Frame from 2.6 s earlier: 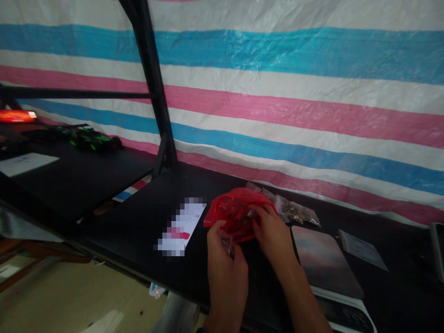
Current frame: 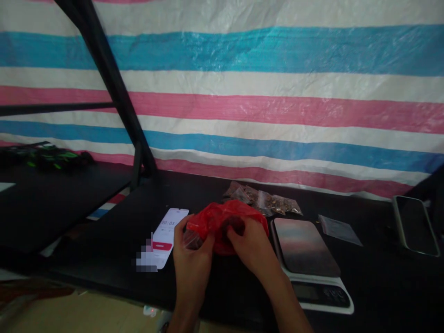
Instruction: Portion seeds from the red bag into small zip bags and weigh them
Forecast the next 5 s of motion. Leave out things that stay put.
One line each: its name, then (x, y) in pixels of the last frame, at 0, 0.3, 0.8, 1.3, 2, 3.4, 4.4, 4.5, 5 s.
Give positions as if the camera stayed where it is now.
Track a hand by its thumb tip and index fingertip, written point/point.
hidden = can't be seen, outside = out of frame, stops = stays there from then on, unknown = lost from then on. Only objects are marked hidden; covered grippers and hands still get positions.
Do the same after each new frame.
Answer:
small clear measuring cup: (230, 227) (228, 228) (239, 226) (235, 233) (237, 225) (236, 226) (242, 236) (242, 237) (244, 222)
small clear zip bag: (192, 240) (188, 239) (191, 238) (199, 239) (189, 237) (193, 230) (215, 245) (219, 239) (230, 238)
left hand: (215, 227)/(195, 215) (212, 226)/(192, 216) (214, 229)/(193, 214) (224, 235)/(203, 217) (212, 239)/(194, 213) (216, 219)/(197, 207) (225, 240)/(200, 221) (226, 236)/(205, 217) (235, 242)/(223, 211)
right hand: (230, 228)/(226, 225) (230, 231)/(226, 220) (239, 231)/(231, 218) (238, 242)/(227, 229) (243, 230)/(238, 222) (239, 227)/(236, 225) (239, 234)/(237, 236) (241, 237)/(239, 239) (248, 228)/(241, 220)

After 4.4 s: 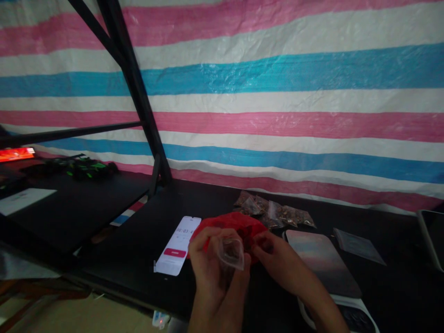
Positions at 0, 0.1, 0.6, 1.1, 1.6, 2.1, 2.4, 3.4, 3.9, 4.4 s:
small clear measuring cup: (254, 247) (254, 248) (256, 233) (243, 237) (240, 231) (247, 240) (246, 239) (242, 236) stops
small clear zip bag: (230, 254) (232, 249) (242, 249) (239, 251) (236, 248) (226, 244) (254, 229) (308, 250) stops
left hand: (240, 250)/(216, 230) (241, 246)/(220, 227) (248, 252)/(235, 221) (253, 249)/(231, 220) (241, 242)/(228, 221) (230, 235)/(219, 218) (223, 246)/(218, 226) unknown
right hand: (251, 245)/(249, 247) (254, 248)/(251, 250) (261, 239)/(254, 230) (252, 246)/(234, 230) (248, 241)/(237, 222) (238, 242)/(232, 240) (272, 221)/(269, 224) (369, 229)/(356, 236) (351, 230)/(339, 234) (326, 237)/(323, 238)

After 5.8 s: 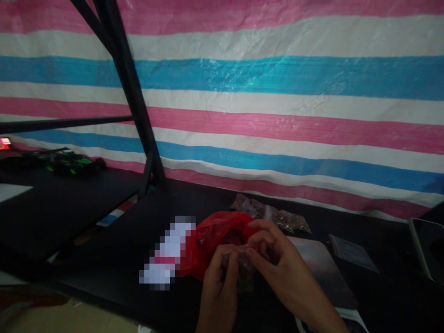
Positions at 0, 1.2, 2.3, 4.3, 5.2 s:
red plastic bag of seeds: (219, 240) (219, 240) (230, 250) (224, 312) (236, 330)
small clear zip bag: (240, 265) (237, 257) (288, 223) (288, 223) (283, 221)
left hand: (239, 250)/(245, 252) (221, 243)/(231, 245) (197, 259)/(211, 246) (204, 311)/(217, 272) (270, 315)/(290, 309)
right hand: (243, 249)/(244, 229) (238, 238)/(247, 220) (256, 235)/(246, 233) (269, 300)/(241, 271) (290, 218)/(299, 232)

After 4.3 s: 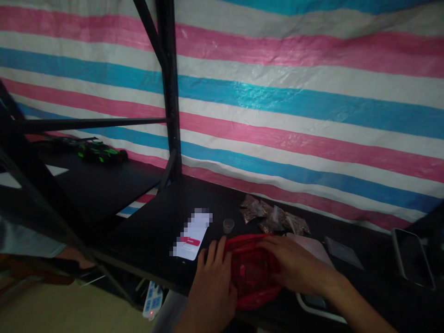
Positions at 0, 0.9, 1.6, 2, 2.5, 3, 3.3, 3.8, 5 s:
small clear zip bag: (293, 223) (290, 219) (299, 237) (293, 241) (278, 236) (266, 239) (264, 241) (266, 243) (341, 241)
left hand: (225, 281)/(232, 255) (280, 283)/(295, 280) (307, 236)/(300, 251) (285, 239)/(280, 255) (268, 225)/(265, 240) (253, 237)/(258, 229) (253, 237)/(261, 238) (255, 237)/(260, 239) unknown
right hand: (276, 276)/(254, 254) (295, 217)/(302, 228) (291, 249)/(298, 258) (295, 229)/(295, 247) (287, 235)/(278, 228) (271, 244)/(263, 231) (271, 238)/(261, 223) (271, 239)/(265, 230) (336, 240)/(331, 236)

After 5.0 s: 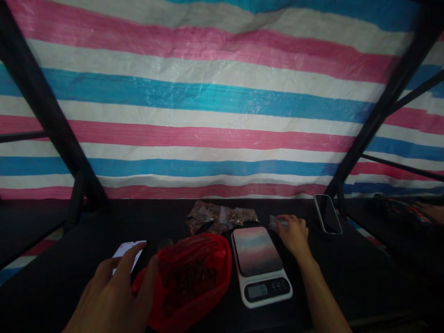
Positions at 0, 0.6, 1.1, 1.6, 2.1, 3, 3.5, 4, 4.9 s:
small clear zip bag: (241, 216) (241, 216) (225, 222) (224, 258) (203, 247) (205, 240) (197, 251) (193, 257) (184, 258)
right hand: (278, 221)/(275, 219) (261, 213)/(257, 212) (230, 210)/(222, 210) (218, 243)/(207, 247) (198, 250)/(207, 244) (215, 231)/(216, 224) (209, 247)/(206, 239) (207, 238)/(201, 233) (194, 242)/(192, 234)

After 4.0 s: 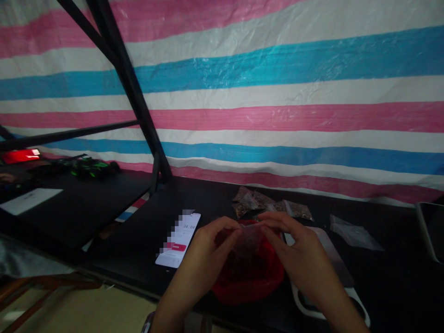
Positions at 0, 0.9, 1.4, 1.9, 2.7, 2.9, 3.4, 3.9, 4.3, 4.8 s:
small clear zip bag: (248, 240) (240, 239) (353, 229) (353, 229) (350, 232) stops
small clear zip bag: (269, 214) (269, 214) (269, 214) (269, 214) (261, 210) (248, 229) (254, 238) (251, 229) (249, 236) (248, 241)
left hand: (241, 231)/(244, 237) (232, 228)/(238, 231) (233, 224)/(240, 226) (243, 230)/(252, 234) (259, 231)/(263, 229) (260, 223)/(259, 235) (251, 235)/(245, 259) (244, 229)/(246, 238) (232, 231)/(239, 222) (233, 229)/(248, 229)
right hand: (263, 225)/(255, 219) (250, 227)/(247, 218) (364, 226)/(393, 223) (321, 210)/(318, 209) (260, 214)/(262, 190) (246, 238)/(239, 218) (253, 232)/(264, 212) (265, 215)/(262, 204) (256, 233)/(248, 223) (260, 224)/(254, 226)

